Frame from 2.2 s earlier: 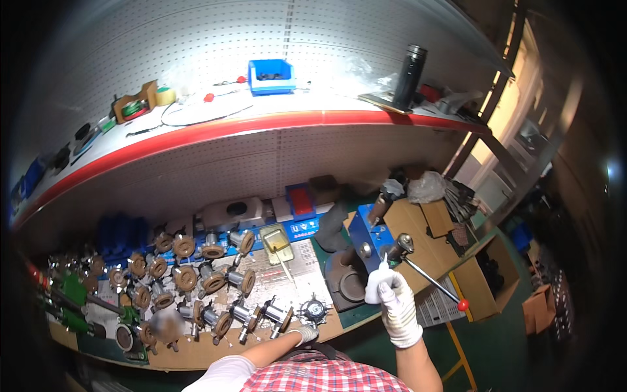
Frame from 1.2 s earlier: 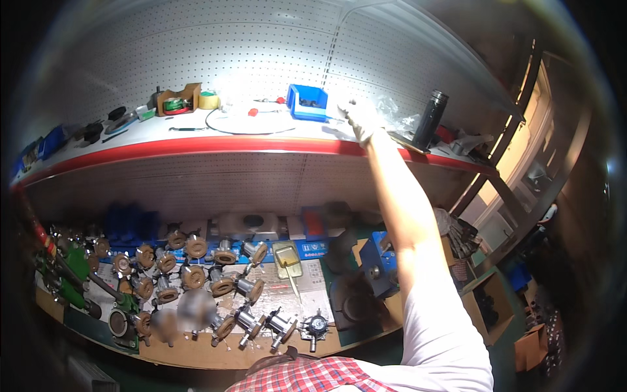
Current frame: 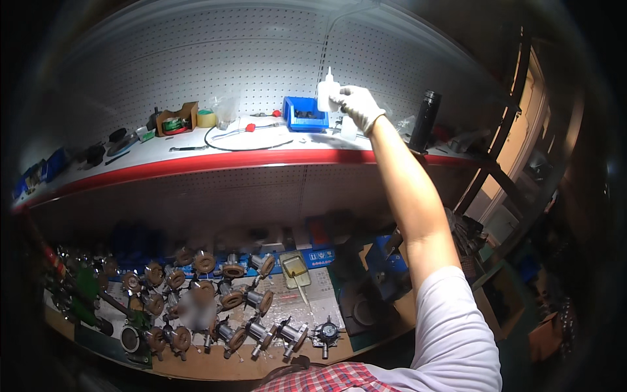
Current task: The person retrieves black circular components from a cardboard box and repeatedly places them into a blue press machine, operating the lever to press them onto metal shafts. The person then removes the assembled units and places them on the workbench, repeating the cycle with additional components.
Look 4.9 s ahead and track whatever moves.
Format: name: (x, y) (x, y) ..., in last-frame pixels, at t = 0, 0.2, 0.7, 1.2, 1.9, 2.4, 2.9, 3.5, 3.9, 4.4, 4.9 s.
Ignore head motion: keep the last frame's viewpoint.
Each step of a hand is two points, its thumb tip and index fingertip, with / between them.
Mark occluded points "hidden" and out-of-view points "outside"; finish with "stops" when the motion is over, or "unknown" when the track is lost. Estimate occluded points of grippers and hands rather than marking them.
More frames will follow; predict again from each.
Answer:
white glue bottle: (328, 94) (304, 125) (306, 125) hidden hidden hidden hidden hidden hidden hidden hidden
left hand: (230, 351)/(234, 357) (221, 372)/(225, 377) outside outside outside outside/(246, 390) (392, 352)/(393, 348) (424, 350)/(416, 349) (493, 298)/(488, 294) (496, 290)/(499, 296) (498, 296)/(498, 301)
right hand: (328, 96)/(332, 96) (305, 128)/(315, 128) (322, 108)/(334, 114) (329, 344)/(341, 318) (321, 344)/(325, 335) outside (495, 336)/(500, 332) (488, 299)/(497, 299) (502, 299)/(506, 297) (519, 300)/(514, 299) (512, 296)/(509, 297)

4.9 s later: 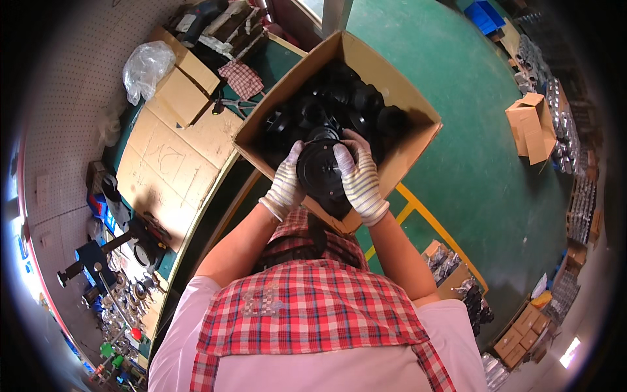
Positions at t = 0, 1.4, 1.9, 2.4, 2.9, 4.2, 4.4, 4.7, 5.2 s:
stack of black plastic discs: (323, 169) (263, 136) (275, 146) (296, 150) (321, 151) (320, 171) (309, 168) (269, 167) (222, 183)
left hand: (299, 145)/(319, 145) (219, 121)/(275, 115) (234, 135)/(283, 125) (262, 140)/(306, 126) (290, 138)/(334, 132) (304, 160)/(340, 147) (294, 156)/(323, 146) (300, 183)/(305, 158) (257, 197)/(257, 178)
right hand: (335, 149)/(341, 140) (389, 137)/(401, 116) (412, 158)/(417, 135) (439, 152)/(420, 136) (342, 142)/(358, 123) (324, 174)/(341, 127) (311, 171)/(328, 127) (314, 161)/(323, 111) (307, 177)/(322, 154)

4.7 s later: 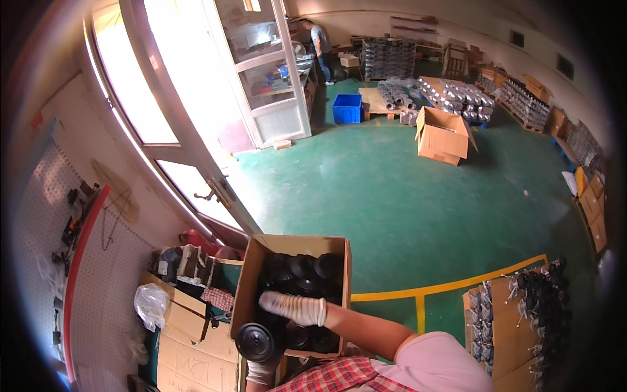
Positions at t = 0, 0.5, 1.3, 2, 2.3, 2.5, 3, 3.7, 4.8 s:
stack of black plastic discs: (258, 341) (235, 363) (260, 321) (247, 342) (240, 358) (252, 349) (250, 334) (252, 364) (259, 329)
left hand: (285, 341)/(276, 325) (264, 364)/(257, 352) (239, 317)/(249, 306) (260, 347)/(251, 333) (250, 363)/(242, 348) (260, 352)/(251, 338) (268, 335)/(254, 315) (242, 360)/(246, 349) (270, 336)/(260, 316)
right hand: (274, 322)/(265, 292) (304, 340)/(305, 319) (252, 293)/(251, 275) (303, 296)/(309, 282) (303, 309)/(314, 302) (290, 288)/(301, 275) (246, 324)/(245, 306) (290, 290)/(301, 279) (254, 309)/(241, 296)

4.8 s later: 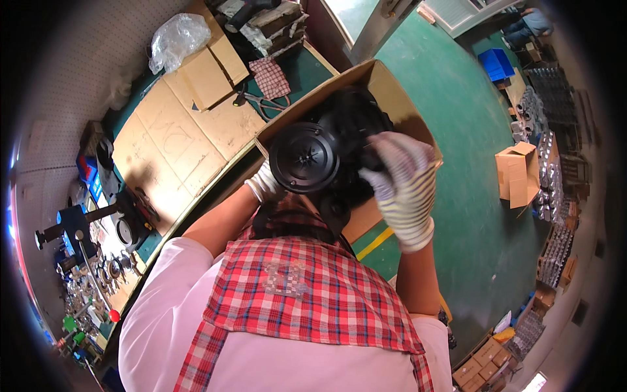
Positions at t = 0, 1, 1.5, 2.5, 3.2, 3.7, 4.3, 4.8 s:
stack of black plastic discs: (304, 158) (228, 178) (275, 148) (227, 171) (268, 143) (289, 141) (204, 281) (146, 333)
left hand: (310, 175)/(318, 145) (222, 161)/(237, 155) (270, 145)/(285, 131) (225, 163)/(236, 152) (267, 137)/(280, 125) (265, 132)/(282, 131) (187, 268)/(197, 257) (155, 329)/(157, 319)
right hand: (368, 165)/(374, 138) (325, 154)/(342, 146) (422, 130)/(419, 122) (321, 157)/(338, 141) (408, 102)/(390, 91) (290, 109)/(301, 102) (185, 297)/(179, 275) (129, 350)/(125, 341)

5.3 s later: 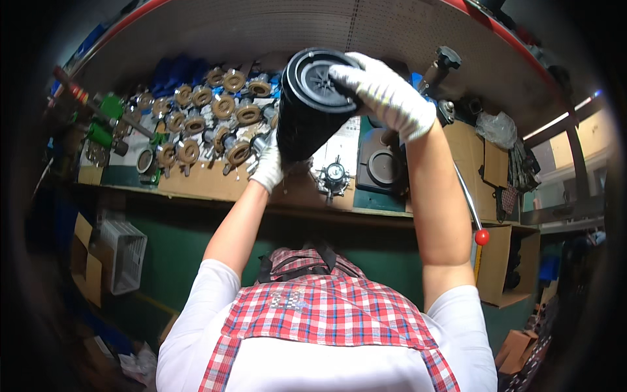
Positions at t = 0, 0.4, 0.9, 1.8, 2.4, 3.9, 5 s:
stack of black plastic discs: (312, 103) (354, 74) (377, 89) (364, 77) stops
metal pump housing with shaft: (333, 177) (333, 177) (333, 177) (333, 177) (335, 179) (220, 143) (267, 101)
white-handled brush: (322, 120) (322, 120) (322, 120) (322, 120) (322, 120) (328, 116) (286, 87)
left hand: (278, 129)/(293, 127) (329, 97)/(338, 100) (349, 108)/(351, 115) (334, 139)/(335, 132) (336, 194)/(338, 164) (222, 138)/(226, 140) (279, 115)/(272, 126)
right hand: (329, 75)/(323, 68) (352, 39)/(357, 42) (385, 59)/(382, 59) (379, 54)/(390, 49) (364, 189)/(364, 181) (327, 126)/(334, 127) (307, 102)/(298, 91)

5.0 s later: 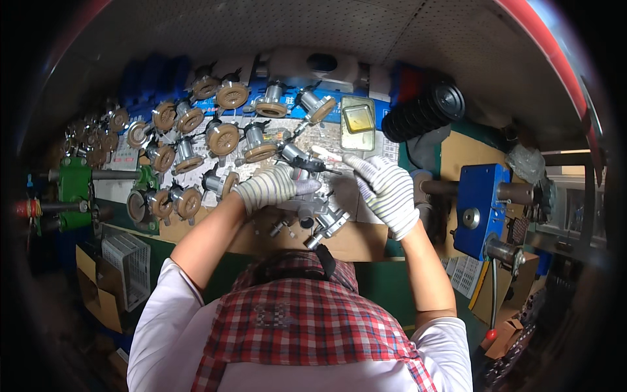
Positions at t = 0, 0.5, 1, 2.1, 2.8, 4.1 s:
black plastic disc: hidden hidden hidden (471, 113) (407, 275) (409, 282)
metal pump housing with shaft: (298, 160) (304, 164) (295, 174) (315, 158) (384, 242) (386, 264)
white-handled brush: (333, 156) (344, 163) (362, 137) (362, 153) stops
left hand: (319, 189)/(305, 194) (328, 194)/(299, 195) (299, 190)/(300, 181) (318, 172)/(307, 137) (387, 255)/(386, 224) (387, 272)/(391, 248)
right hand: (360, 174)/(348, 157) (365, 172)/(355, 161) (369, 144)/(373, 144) (476, 125)/(487, 104) (427, 267)/(422, 246) (424, 273)/(421, 260)

